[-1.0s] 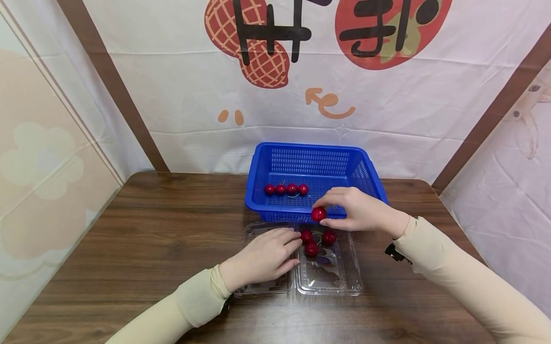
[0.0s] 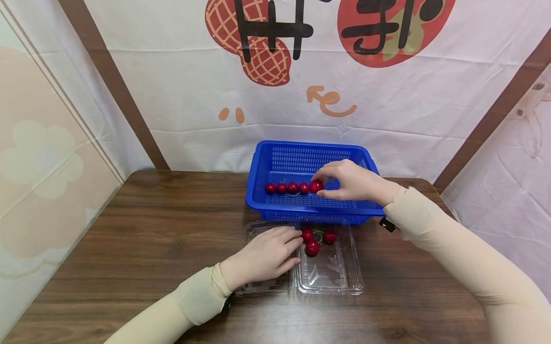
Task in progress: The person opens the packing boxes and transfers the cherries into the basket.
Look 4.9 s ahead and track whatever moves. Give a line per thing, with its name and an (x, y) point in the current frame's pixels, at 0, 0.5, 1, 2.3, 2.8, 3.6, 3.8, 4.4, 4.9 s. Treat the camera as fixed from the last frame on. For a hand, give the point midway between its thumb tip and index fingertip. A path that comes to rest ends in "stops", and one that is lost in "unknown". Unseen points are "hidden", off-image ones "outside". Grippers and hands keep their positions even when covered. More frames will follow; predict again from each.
red cherry: (317, 186) (313, 182) (310, 174) (308, 172) (309, 173) (314, 181) (314, 183) (315, 186) (313, 188)
right hand: (304, 189) (300, 186) (297, 176) (297, 175) (297, 176) (302, 182) (303, 184) stops

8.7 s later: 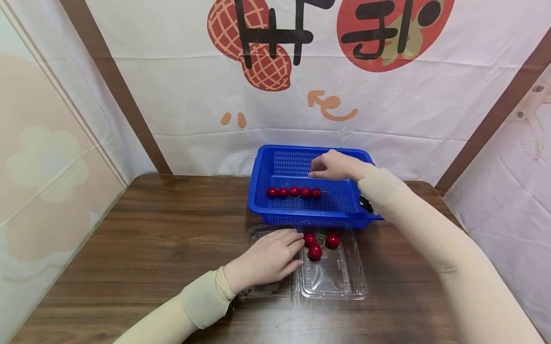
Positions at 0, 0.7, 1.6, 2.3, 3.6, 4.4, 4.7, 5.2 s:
right hand: (299, 178) (304, 190) (305, 218) (304, 238) (303, 253) stops

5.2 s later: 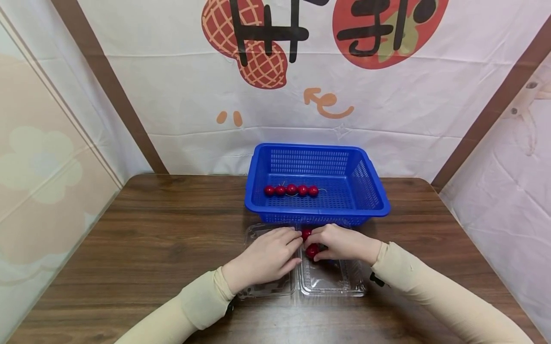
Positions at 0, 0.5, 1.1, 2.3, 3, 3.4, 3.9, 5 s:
red cherry: (313, 251) (315, 242) (324, 221) (319, 185) (317, 173) (318, 171) (321, 171) (323, 185)
right hand: (298, 254) (300, 244) (310, 224) (304, 188) (303, 175) (304, 173) (308, 173) (311, 186)

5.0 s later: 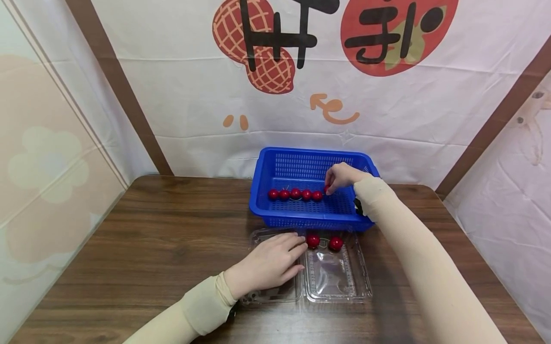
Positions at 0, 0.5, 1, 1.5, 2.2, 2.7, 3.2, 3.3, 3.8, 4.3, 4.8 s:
right hand: (316, 190) (315, 192) (315, 193) (314, 193) (314, 174) (326, 177) (329, 188) (330, 191) (329, 209) (327, 229) (326, 240)

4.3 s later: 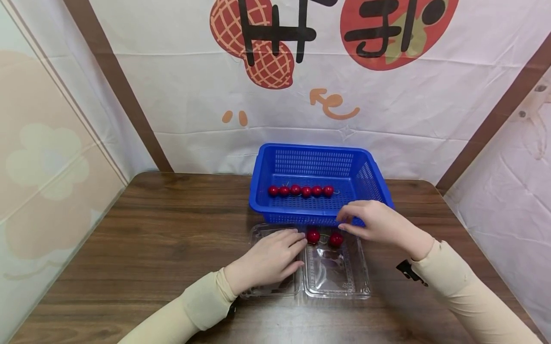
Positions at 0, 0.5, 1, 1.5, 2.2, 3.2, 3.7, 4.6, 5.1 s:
red cherry: (336, 240) (336, 240) (337, 240) (336, 242) (335, 244) (336, 238) (337, 232) (335, 205) (336, 187)
right hand: (327, 226) (326, 237) (325, 242) (325, 242) (322, 245) (323, 240) (324, 236) (322, 209) (322, 190)

